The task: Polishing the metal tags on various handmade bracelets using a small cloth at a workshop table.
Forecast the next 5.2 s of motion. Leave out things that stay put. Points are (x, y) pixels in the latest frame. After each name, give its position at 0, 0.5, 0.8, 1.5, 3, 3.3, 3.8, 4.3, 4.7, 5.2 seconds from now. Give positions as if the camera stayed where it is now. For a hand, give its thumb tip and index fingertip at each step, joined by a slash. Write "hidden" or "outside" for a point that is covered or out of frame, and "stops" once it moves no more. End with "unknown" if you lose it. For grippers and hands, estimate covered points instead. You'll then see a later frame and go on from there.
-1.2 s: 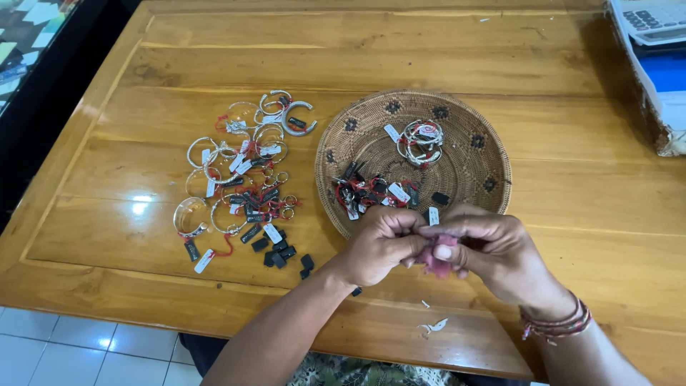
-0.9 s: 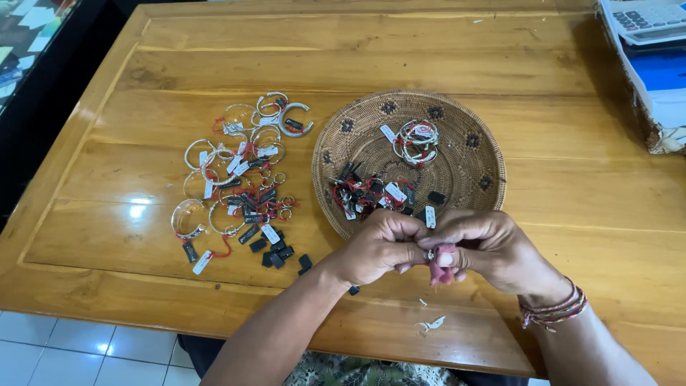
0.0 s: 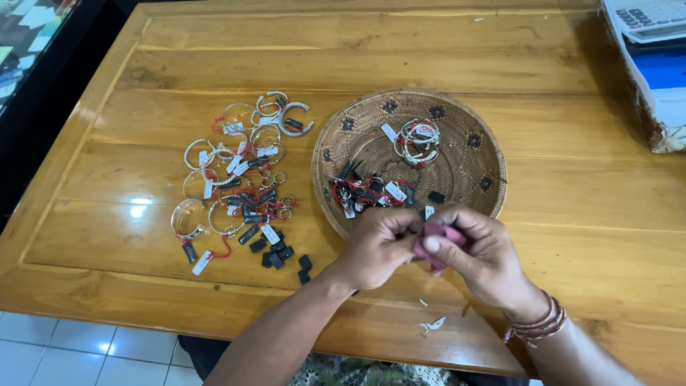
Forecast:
pink polishing cloth: (442, 242) (460, 230) (431, 237) (431, 229) (442, 232) (453, 230) (454, 220) stops
left hand: (436, 242)/(426, 250) (425, 225)/(420, 240) (436, 240)/(429, 248) (421, 225)/(417, 234) (429, 224)/(440, 222) (453, 241)/(451, 225) (447, 237)/(443, 233) (447, 236)/(445, 224) (444, 236)/(444, 232) (439, 232)/(441, 228)
right hand: (425, 242)/(429, 243) (472, 213)/(456, 230) (421, 241)/(428, 238) (427, 231)/(430, 224) (431, 234)/(437, 243) (442, 228)/(441, 235) (445, 220)/(437, 222) (449, 222)/(440, 230) (450, 221)/(440, 224) (444, 226)/(437, 234)

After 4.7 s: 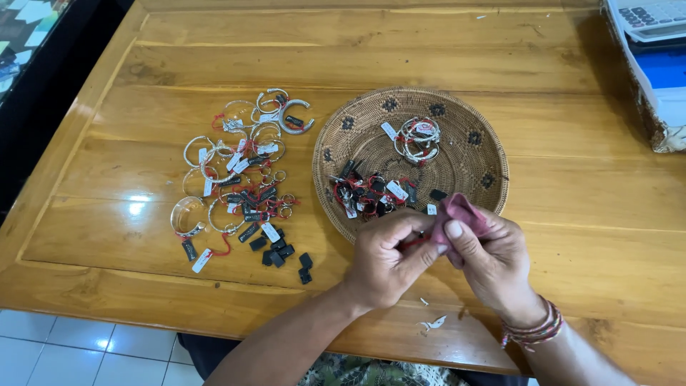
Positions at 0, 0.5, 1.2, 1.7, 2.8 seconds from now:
small silver ring with red string and white tag: (424, 237) (429, 233) (435, 226) (436, 228) hidden
left hand: (446, 236)/(446, 232) (441, 232)/(443, 228) (437, 230)/(442, 216) (435, 227)/(440, 222) (439, 241)/(441, 238)
right hand: (452, 221)/(442, 223) (446, 226)/(438, 233) (454, 224)/(447, 229) (449, 226)/(446, 239) (441, 246)/(451, 240)

